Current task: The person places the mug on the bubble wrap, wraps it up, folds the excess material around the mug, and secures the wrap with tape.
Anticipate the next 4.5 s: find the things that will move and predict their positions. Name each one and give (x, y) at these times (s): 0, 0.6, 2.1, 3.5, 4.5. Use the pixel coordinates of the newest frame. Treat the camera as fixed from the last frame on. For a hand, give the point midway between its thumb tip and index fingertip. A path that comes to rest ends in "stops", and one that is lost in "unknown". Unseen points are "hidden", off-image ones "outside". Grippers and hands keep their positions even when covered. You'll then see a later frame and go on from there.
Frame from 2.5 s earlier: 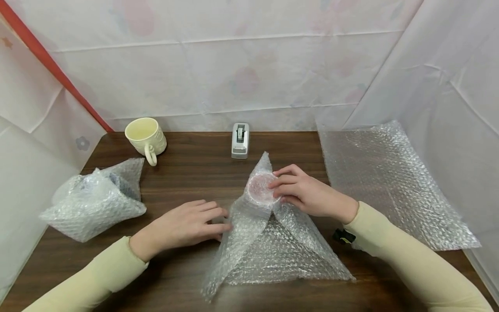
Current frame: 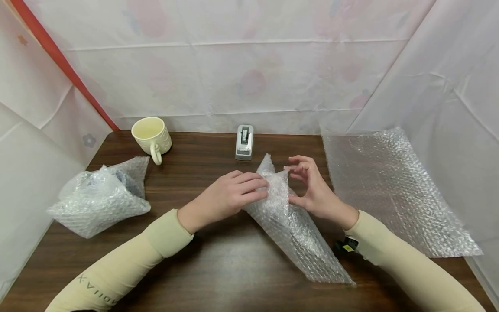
bubble wrap bundle with pink cup: (287, 219) (288, 221) (289, 220) (281, 209) (273, 197)
left hand: (252, 193) (258, 206) (260, 207) (264, 206) (267, 225)
right hand: (285, 186) (274, 197) (302, 214) (298, 224) (277, 188)

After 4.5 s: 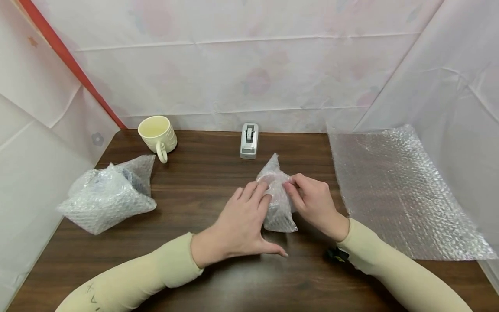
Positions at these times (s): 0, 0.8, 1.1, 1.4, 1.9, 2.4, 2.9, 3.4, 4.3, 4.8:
left hand: (270, 224) (262, 215) (255, 204) (260, 199) (265, 205) (262, 208) (265, 212) (267, 212) (237, 149) (242, 145)
right hand: (281, 187) (281, 184) (282, 183) (279, 181) (276, 177) (272, 178) (270, 177) (275, 204) (268, 207) (268, 207)

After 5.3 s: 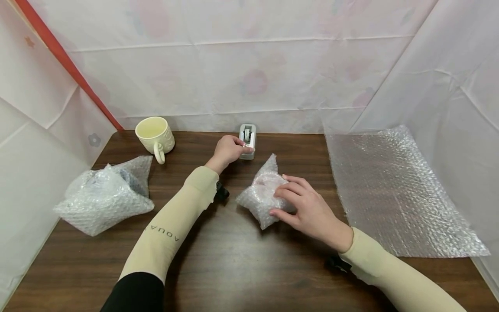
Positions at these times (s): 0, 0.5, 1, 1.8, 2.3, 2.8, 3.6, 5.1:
piece of clear tape: hidden hidden hidden hidden hidden (249, 157) (249, 160) (274, 176)
left hand: (242, 149) (244, 151) (245, 151) (243, 155) (242, 160) (241, 160) (242, 167) (268, 193)

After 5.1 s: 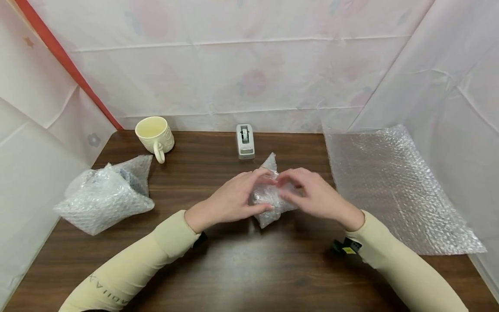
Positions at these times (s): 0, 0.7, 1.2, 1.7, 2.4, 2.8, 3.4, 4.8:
piece of clear tape: (274, 175) (269, 169) (282, 158) (274, 174) hidden hidden hidden hidden
left hand: (267, 191) (266, 196) (266, 200) (265, 203) (264, 204) (266, 201) (255, 189) (260, 174)
right hand: (270, 188) (265, 173) (284, 155) (271, 171) (260, 172) (264, 167) (263, 169) (266, 165)

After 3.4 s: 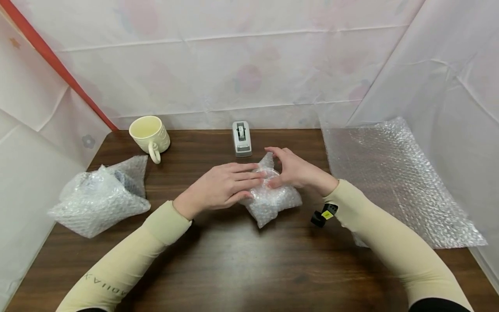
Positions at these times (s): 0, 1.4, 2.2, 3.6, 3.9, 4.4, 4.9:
bubble wrap bundle with pink cup: (270, 192) (268, 191) (270, 185) (218, 181) (201, 180) (179, 178) (170, 178)
left hand: (251, 188) (257, 173) (274, 210) (213, 194) (195, 194) (173, 192) (164, 192)
right hand: (260, 167) (263, 163) (278, 180) (260, 201) (279, 198) (315, 189) (343, 173)

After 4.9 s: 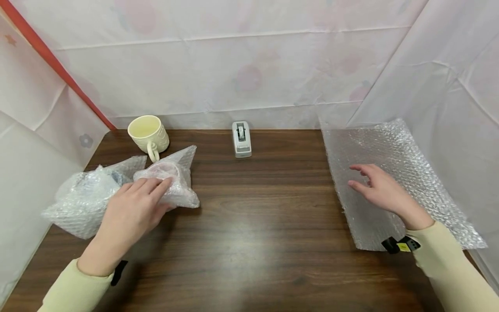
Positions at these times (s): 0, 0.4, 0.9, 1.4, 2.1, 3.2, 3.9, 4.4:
bubble wrap bundle with pink cup: (169, 179) (172, 164) (167, 165) stops
flat bubble wrap sheet: (391, 185) (388, 183) (380, 188) (355, 193) (312, 210) (282, 207) (278, 205) hidden
left hand: (163, 192) (170, 176) (189, 183) (219, 203) (232, 209) (228, 222) (221, 203) (180, 125)
right hand: (343, 174) (346, 177) (341, 193) (326, 210) (292, 234) (298, 210) (310, 213) unknown

